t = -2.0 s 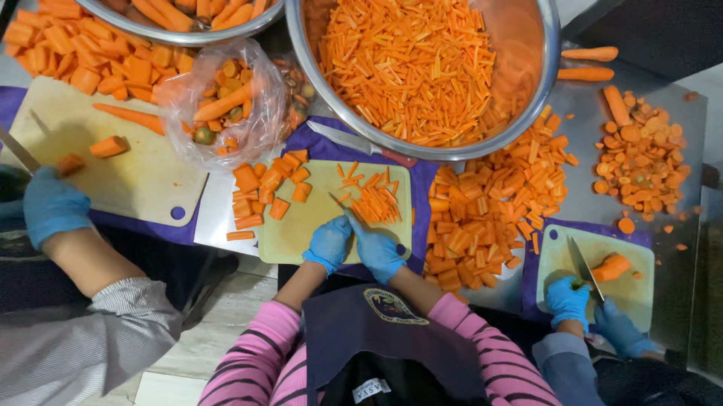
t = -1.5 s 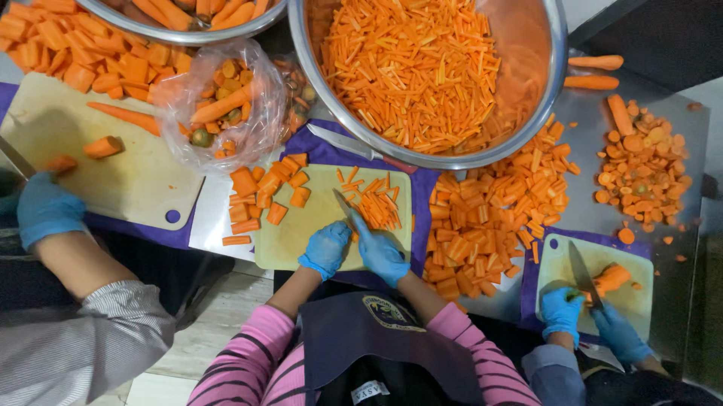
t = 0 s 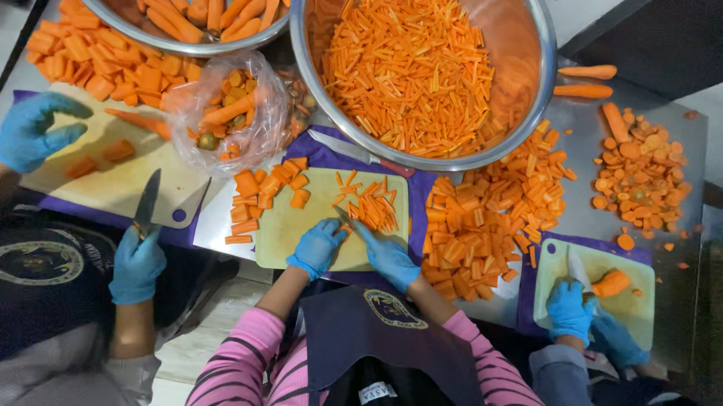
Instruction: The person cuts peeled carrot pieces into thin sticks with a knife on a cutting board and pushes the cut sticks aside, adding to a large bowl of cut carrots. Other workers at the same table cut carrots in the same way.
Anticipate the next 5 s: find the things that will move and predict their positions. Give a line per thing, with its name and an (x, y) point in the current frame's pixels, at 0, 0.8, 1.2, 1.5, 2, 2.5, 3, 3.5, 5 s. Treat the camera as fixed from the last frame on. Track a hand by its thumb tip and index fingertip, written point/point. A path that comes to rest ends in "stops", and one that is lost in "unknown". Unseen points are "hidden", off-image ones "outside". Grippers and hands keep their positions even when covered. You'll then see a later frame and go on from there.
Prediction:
kitchen knife: (347, 219) (337, 212) (343, 217) (338, 220) (344, 216) (340, 221) (341, 234) (347, 225) (336, 233)
short carrot slab: (299, 198) (299, 198) (299, 198) (299, 198) (299, 198) (299, 198) (304, 195) (351, 245) hidden
left hand: (339, 241)/(346, 232) (340, 238)/(344, 228) (340, 239)/(345, 228) (343, 240)/(343, 232) (346, 241)/(343, 236) (344, 239)/(341, 233) (305, 203)/(300, 189) (343, 254)/(349, 244) (341, 257)/(344, 248)
right hand: (370, 246)/(359, 219) (360, 240)/(345, 214) (367, 246)/(352, 219) (366, 247)/(348, 220) (364, 247)/(353, 220) (358, 247)/(346, 219) (366, 253)/(353, 229) (371, 254)/(360, 226) (363, 262)/(345, 235)

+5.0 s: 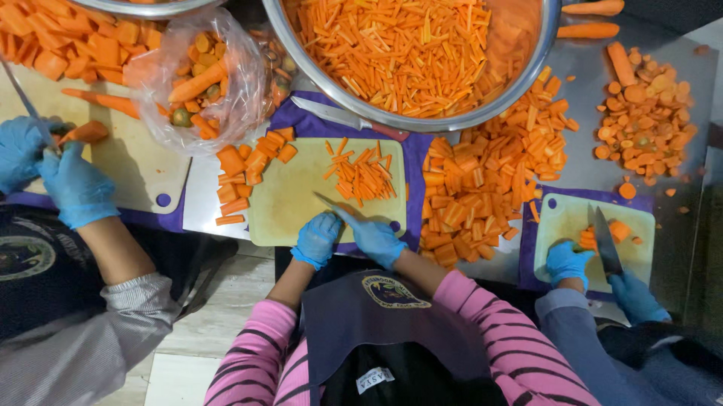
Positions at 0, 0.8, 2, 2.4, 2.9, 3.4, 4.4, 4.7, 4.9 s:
kitchen knife: (332, 206) (332, 211) (354, 201) (355, 207) (358, 202) (348, 204) (339, 218) (357, 191) (348, 204)
long carrot slab: (234, 206) (234, 206) (234, 206) (234, 206) (234, 206) (234, 206) (255, 202) (261, 201) (324, 217)
left hand: (339, 229)/(342, 220) (339, 232)/(341, 223) (346, 227)/(349, 213) (344, 228)/(348, 211) (344, 221)/(346, 212) (344, 218)/(345, 211) (255, 213)/(237, 200) (264, 211)/(258, 200) (321, 218)/(323, 204)
right hand: (362, 232)/(341, 208) (361, 234)/(340, 213) (378, 228)/(365, 201) (377, 233)/(367, 206) (379, 232)/(367, 204) (375, 232)/(357, 204) (368, 231)/(367, 224) (375, 209)/(379, 202) (370, 219)/(372, 211)

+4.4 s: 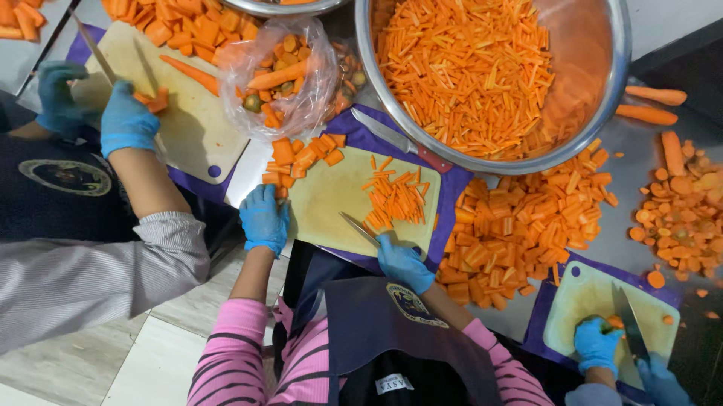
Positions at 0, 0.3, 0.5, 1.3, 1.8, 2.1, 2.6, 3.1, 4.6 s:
kitchen knife: (360, 229) (384, 207) (372, 218) (361, 215) (351, 203) (353, 203) (357, 204) (353, 213) (344, 208)
long carrot slab: (289, 193) (295, 193) (348, 223) (355, 219) (357, 216) (361, 220) (363, 216) (359, 207) hidden
small carrot slab: (271, 178) (271, 178) (271, 178) (271, 178) (271, 178) (271, 178) (271, 178) hidden (354, 209)
left hand: (286, 203)/(273, 187) (293, 203)/(291, 192) (344, 224)/(350, 212) (345, 220)/(353, 209) (349, 224)/(357, 214) (353, 222)/(358, 214) (354, 221)/(359, 213) (278, 199)/(277, 177) (349, 232)/(353, 222)
right hand: (385, 249)/(386, 241) (397, 230)/(402, 224) (389, 237)/(393, 231) (374, 240)/(373, 232) (369, 230)/(369, 224) (371, 231)/(372, 223) (368, 227)/(372, 224) (373, 231)/(377, 224) (363, 234)/(360, 221)

